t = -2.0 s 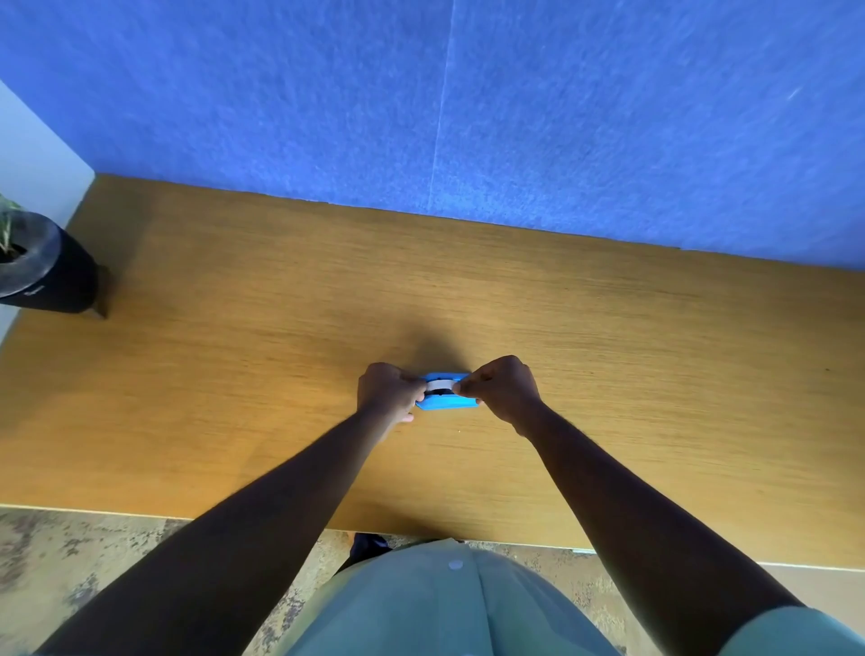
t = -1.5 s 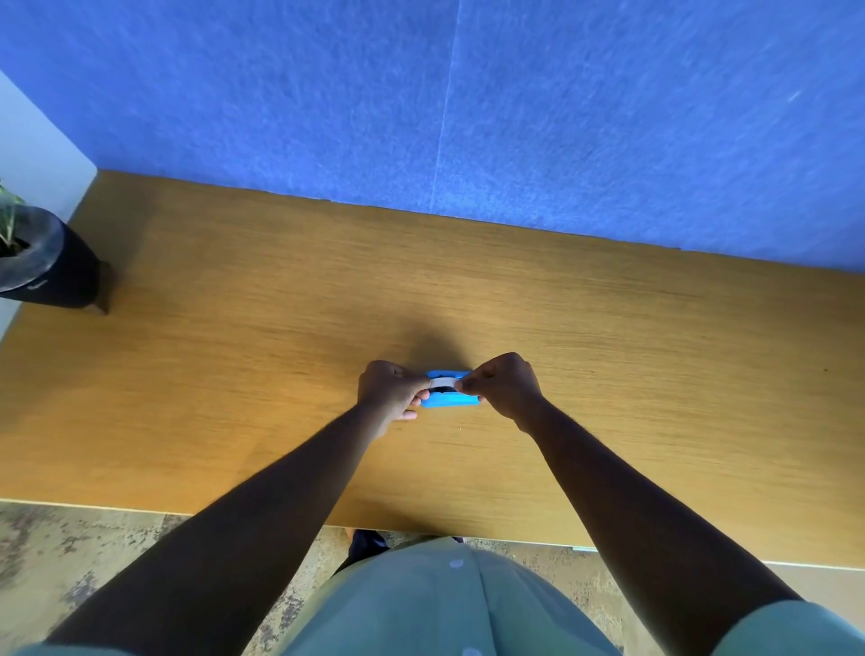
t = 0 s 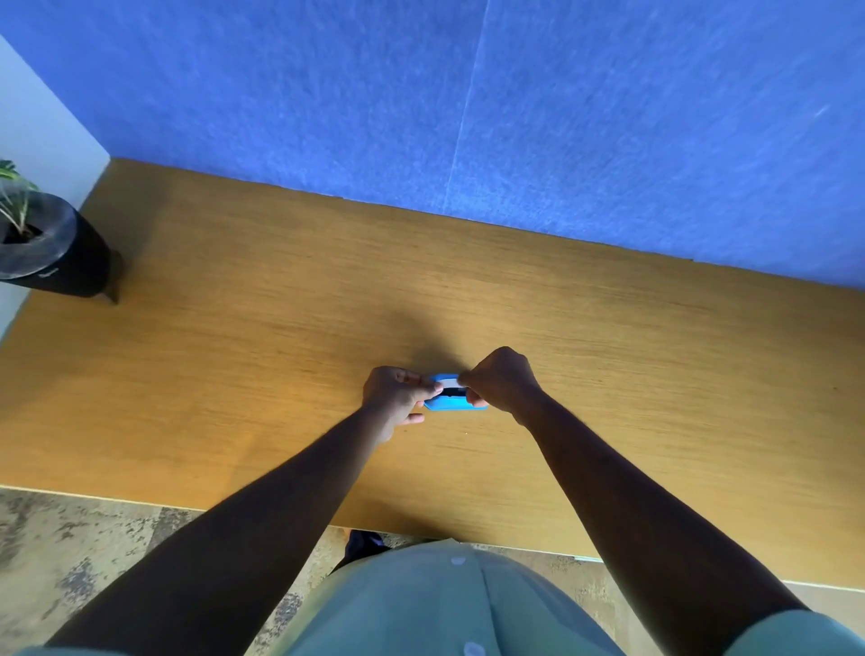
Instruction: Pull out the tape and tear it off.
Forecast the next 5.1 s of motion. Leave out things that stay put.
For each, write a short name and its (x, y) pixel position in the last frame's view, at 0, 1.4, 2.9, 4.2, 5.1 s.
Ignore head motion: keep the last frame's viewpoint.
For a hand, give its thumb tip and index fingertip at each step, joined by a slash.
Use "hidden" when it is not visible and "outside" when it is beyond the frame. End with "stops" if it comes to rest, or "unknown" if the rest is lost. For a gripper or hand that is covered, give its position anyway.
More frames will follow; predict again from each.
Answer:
left hand: (445, 388)/(431, 390) (449, 387)/(434, 390) (444, 402)/(428, 380) (460, 428)/(448, 382) (451, 406)/(452, 396)
right hand: (463, 381)/(471, 394) (461, 386)/(472, 391) (465, 414)/(468, 372) (477, 381)/(475, 367) (474, 400)/(479, 402)

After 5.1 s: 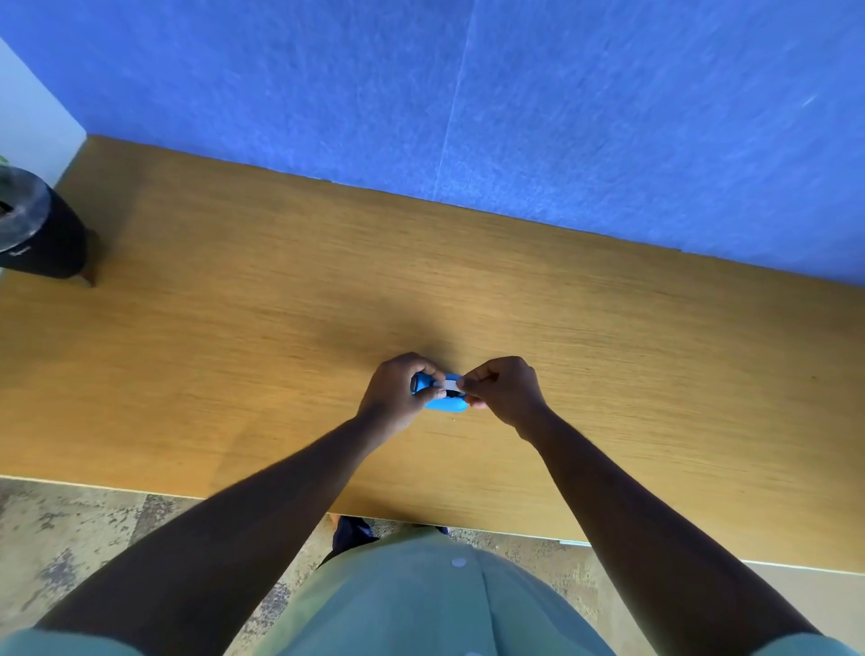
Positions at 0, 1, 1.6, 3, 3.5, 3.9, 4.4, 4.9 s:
right hand: (462, 387)/(467, 389) (441, 382)/(467, 391) (457, 390)/(465, 388) (466, 385)/(470, 385) (458, 389)/(467, 388) (465, 389)/(467, 386) (466, 381)/(473, 392) (463, 388)/(469, 391)

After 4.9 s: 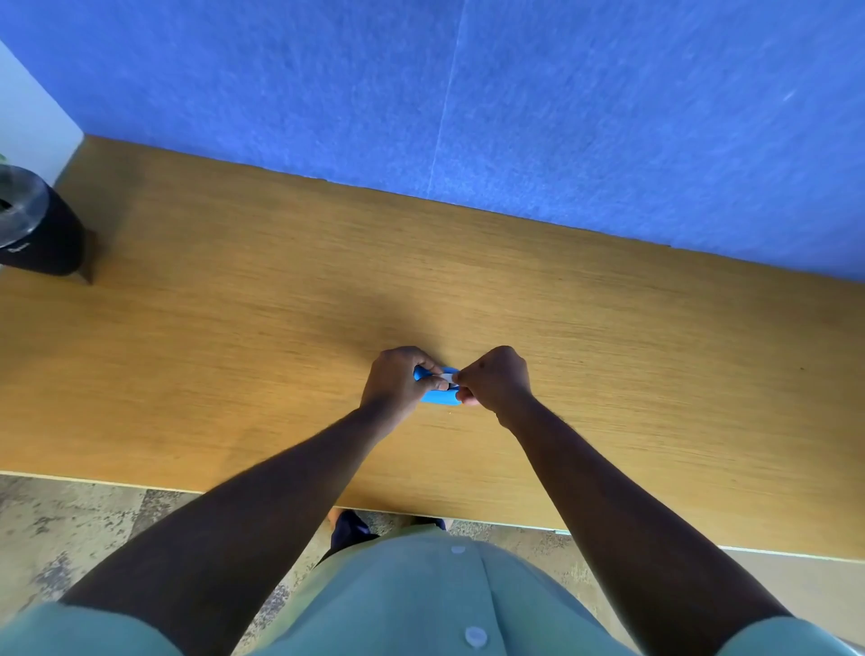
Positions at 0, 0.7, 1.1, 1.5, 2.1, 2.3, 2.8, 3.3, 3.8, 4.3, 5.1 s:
blue tape dispenser: (438, 387) (439, 386) (441, 386) (443, 387) (434, 386) (437, 386) (466, 393) stops
left hand: (444, 385)/(438, 374) (437, 382)/(435, 375) (436, 384)/(435, 379) (444, 376)/(431, 373) (410, 400)/(412, 360) (418, 407)/(418, 374) (465, 434)/(450, 375) (463, 425)/(471, 355) (462, 426)/(468, 352) stops
right hand: (458, 380)/(464, 384) (473, 380)/(468, 393) (476, 379)/(469, 392) (478, 382)/(468, 396) (474, 379)/(470, 387) (469, 371)/(470, 383) (488, 369)/(489, 373) (488, 408)/(489, 406) (491, 424)/(488, 417) (487, 427)/(486, 428) (483, 436)/(482, 437)

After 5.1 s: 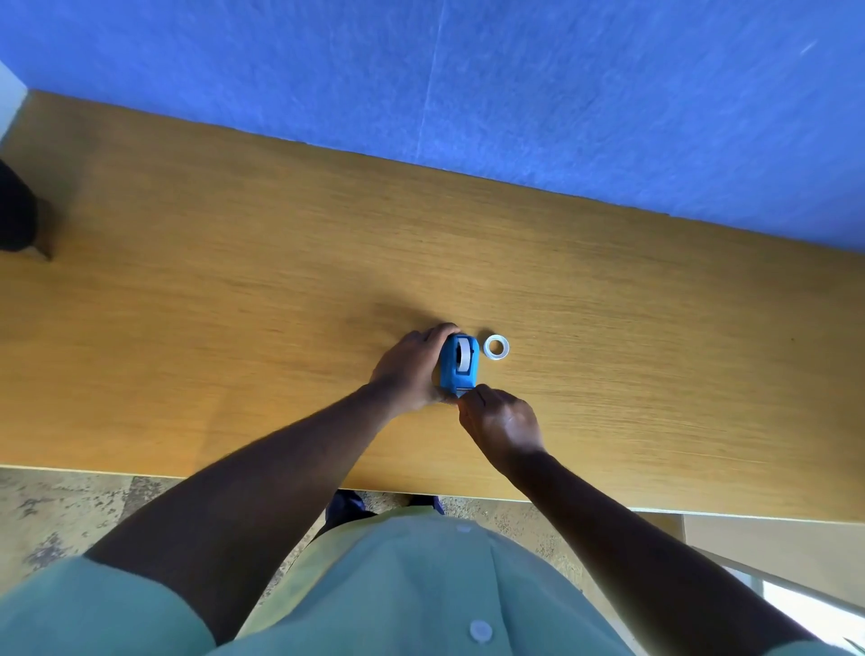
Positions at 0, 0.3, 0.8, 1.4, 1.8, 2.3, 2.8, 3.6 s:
blue tape dispenser: (459, 364) (458, 367) (460, 366) (447, 358) (445, 357) (446, 344) (439, 319) (441, 321)
left hand: (456, 404)/(455, 327) (454, 403)/(453, 326) (457, 406)/(454, 327) (444, 396)/(441, 319) (432, 385)/(427, 329) (416, 341)/(433, 322) (410, 310)/(428, 298) (412, 296)/(405, 263)
right hand: (477, 413)/(475, 415) (483, 422)/(481, 427) (488, 403)/(478, 396) (484, 393)/(476, 389) (483, 377)/(465, 356) (474, 355)/(459, 333) (470, 328)/(452, 309) (474, 306)/(478, 277)

